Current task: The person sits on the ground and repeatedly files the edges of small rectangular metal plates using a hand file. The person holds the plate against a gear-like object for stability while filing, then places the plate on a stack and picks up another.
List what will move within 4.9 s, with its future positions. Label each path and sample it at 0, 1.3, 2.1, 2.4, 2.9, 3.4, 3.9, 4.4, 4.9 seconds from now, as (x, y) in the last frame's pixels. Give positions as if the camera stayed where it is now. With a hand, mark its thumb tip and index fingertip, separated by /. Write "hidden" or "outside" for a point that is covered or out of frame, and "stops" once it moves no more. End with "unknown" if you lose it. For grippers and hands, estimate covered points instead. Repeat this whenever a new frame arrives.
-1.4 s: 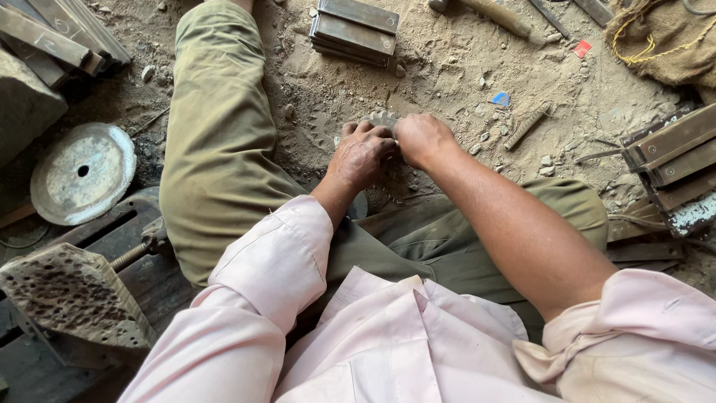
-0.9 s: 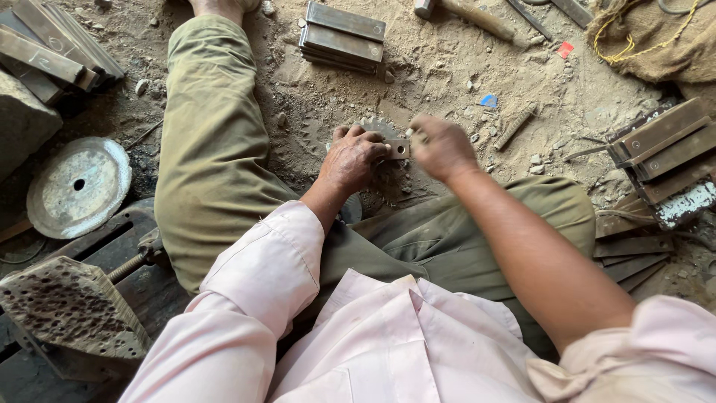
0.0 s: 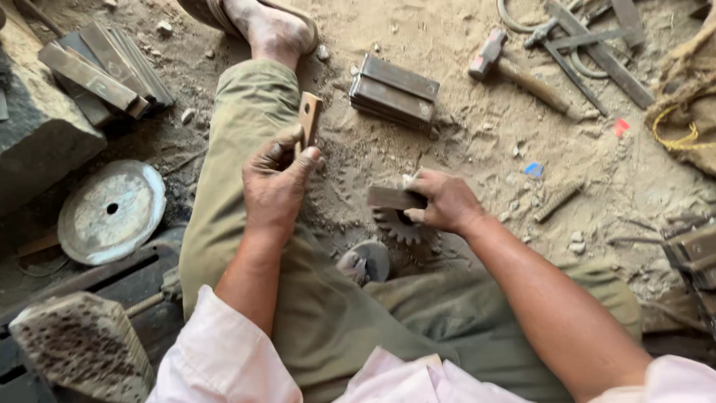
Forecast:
metal template plate with a hole: (307, 125) (346, 153) (367, 182) (369, 182) (363, 172) (344, 170) (381, 184) (420, 213) (415, 214)
small white chalk piece: (407, 179) outside hidden hidden hidden hidden (427, 182) (456, 194) (443, 195)
rectangular steel plate: (403, 198) (388, 90) stops
rectangular steel plate: hidden hidden hidden hidden outside (456, 195) (401, 207) (422, 224) (414, 221)
left hand: (312, 153)/(303, 132) (345, 175)/(339, 157) (370, 199)/(365, 180) (370, 198)/(367, 179) (364, 191)/(360, 171) (349, 189)/(343, 170) (374, 204)/(384, 186) (403, 243)/(421, 222) (397, 223)/(425, 188)
right hand: (409, 214)/(407, 194) outside outside outside outside (457, 226)/(466, 208) (415, 225)/(424, 198) (438, 238)/(446, 202) (430, 228)/(433, 215)

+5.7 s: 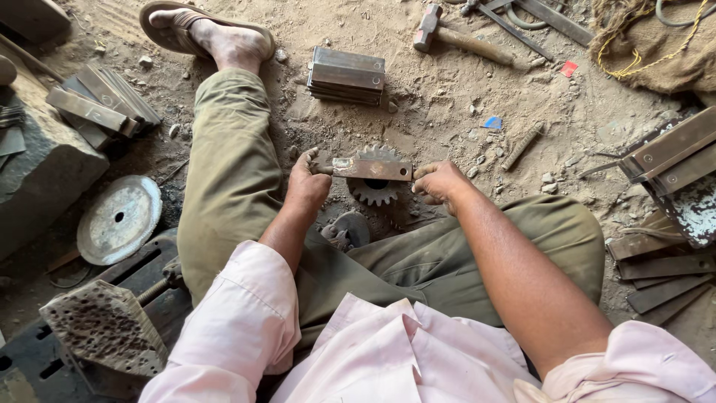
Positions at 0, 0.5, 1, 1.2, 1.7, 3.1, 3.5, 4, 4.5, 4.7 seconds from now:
metal template plate with a hole: (371, 169) (374, 170) (378, 172) (378, 170) (381, 171) (375, 168) (391, 166) stops
small white chalk piece: hidden hidden (415, 153) (414, 151) (412, 151) hidden (411, 148) (413, 146) (409, 168) (410, 168)
left hand: (325, 182)/(316, 149) (326, 180)/(319, 148) (343, 184)/(346, 157) (349, 183)/(352, 156) (359, 186)/(359, 159) (353, 181)/(342, 146) (375, 179)/(388, 162) (375, 180)/(387, 159) (382, 177)/(391, 164) (381, 179)/(390, 167)
right hand: (415, 190)/(413, 178) (413, 187)/(413, 181) (408, 193)/(409, 173) (412, 189)/(413, 174) (408, 190)/(412, 168) (424, 178)/(422, 175) (424, 179)/(412, 167) (412, 183)/(418, 167) (414, 172)/(415, 170) (414, 170)/(415, 169)

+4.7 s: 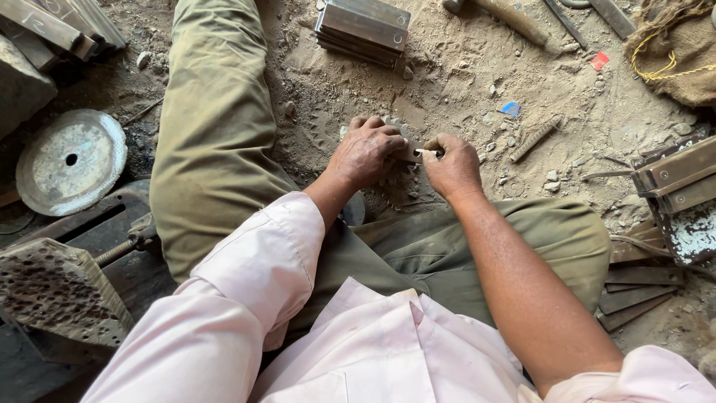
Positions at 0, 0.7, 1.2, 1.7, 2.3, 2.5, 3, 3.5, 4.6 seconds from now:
metal template plate with a hole: (404, 151) (405, 151) (401, 150) (405, 150) (407, 152) (409, 151) (407, 150) (405, 148) (259, 28)
small white chalk piece: (422, 151) (422, 151) hidden hidden (421, 152) (425, 148) (434, 137) (444, 124) (391, 3)
left hand: (390, 160)/(402, 148) (393, 158)/(405, 147) (395, 156)/(406, 148) (396, 156)/(405, 148) (396, 156)/(406, 146) (398, 156)/(406, 147) (395, 157)/(405, 149) (388, 154)/(409, 145) (271, 52)/(257, 34)
right hand: (426, 154)/(426, 153) (427, 153)/(421, 152) (423, 147)/(426, 156) (421, 155)/(425, 163) (422, 155)/(421, 152) (424, 154)/(421, 152) (424, 143)/(425, 152) (457, 132)/(454, 140) (386, 45)/(385, 29)

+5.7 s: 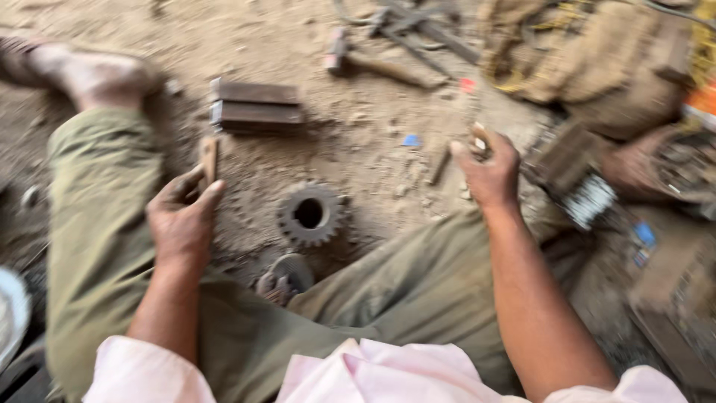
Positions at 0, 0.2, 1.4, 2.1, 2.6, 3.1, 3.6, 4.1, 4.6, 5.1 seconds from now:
metal template plate with a hole: (208, 168) (246, 192) (238, 214) (250, 215) (319, 228) (322, 227) (297, 227) (295, 225) (295, 226) (303, 223)
small white chalk piece: (479, 137) hidden hidden (289, 220) (341, 196) hidden hidden hidden hidden (337, 194)
rectangular steel plate: hidden hidden (579, 165) (287, 232) (323, 234) (311, 234) (299, 233) (298, 231) hidden hidden
left hand: (220, 185)/(206, 167) (254, 205)/(244, 188) (248, 232)/(235, 214) (259, 238)/(246, 220) (310, 244)/(321, 225) (309, 253)/(319, 224) (249, 238)/(220, 196) (238, 245)/(225, 214) (249, 241)/(229, 217) (277, 250)/(274, 216)
right hand: (458, 151)/(473, 135) (581, 196)/(588, 200) (556, 168)/(572, 160) (300, 239)/(300, 229) (340, 242)/(338, 208) (340, 235)/(335, 215) (336, 240)/(341, 219) (336, 234)/(338, 225) (336, 233)/(337, 225) (338, 239)/(335, 210)

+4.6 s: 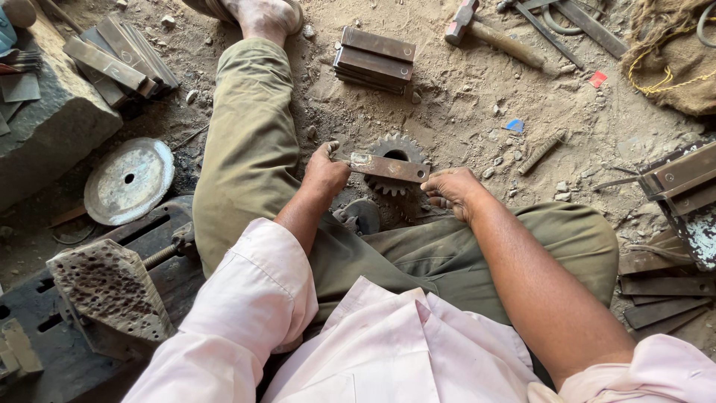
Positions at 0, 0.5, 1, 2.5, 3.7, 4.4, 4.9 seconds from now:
metal template plate with a hole: (388, 168) (397, 167) (399, 170) (387, 167) (402, 172) (413, 174) (413, 174)
small white chalk piece: hidden (436, 151) hidden hidden hidden (425, 172) (425, 172)
left hand: (347, 166)/(336, 143) (368, 182)/(374, 152) (374, 179)/(378, 156) (345, 182)/(354, 174) (388, 187)/(401, 158) (396, 177)/(407, 171) (395, 172)/(407, 171)
right hand: (423, 187)/(426, 181) (423, 194)/(429, 166) (420, 191)/(426, 172) (425, 193)/(424, 179) (441, 175)/(441, 171) (427, 175)/(429, 173) (428, 175)/(427, 173)

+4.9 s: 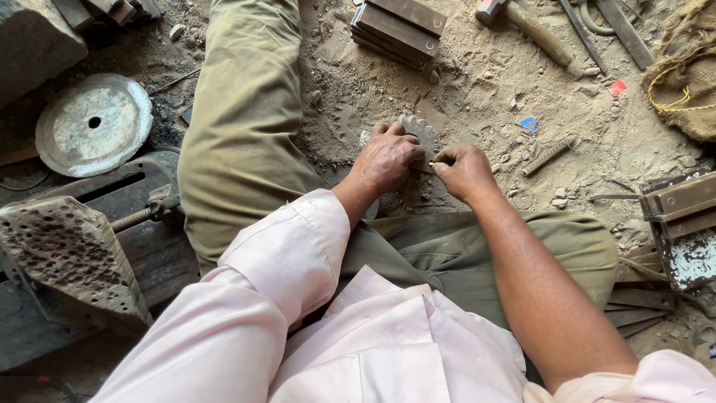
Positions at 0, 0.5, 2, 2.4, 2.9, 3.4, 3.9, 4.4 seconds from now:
metal template plate with a hole: (424, 166) hidden hidden (427, 164) (425, 163) (426, 160) (418, 90) (313, 45)
small white chalk piece: (433, 165) hidden hidden hidden hidden (437, 158) (503, 138) (401, 129)
rectangular steel plate: hidden hidden hidden hidden hidden hidden (407, 149) (389, 142)
left hand: (406, 161)/(418, 161) (406, 163)/(421, 160) (409, 162)/(422, 156) (408, 161)/(422, 158) (406, 161)/(421, 157) (408, 160)/(422, 159) (414, 104)/(419, 107) (317, 34)/(304, 23)
right hand: (435, 168)/(435, 166) (431, 160)/(429, 162) (437, 159)/(438, 165) (438, 161)/(442, 160) (438, 160)/(441, 158) (443, 158)/(449, 159) (485, 135)/(495, 119) (396, 163)/(397, 137)

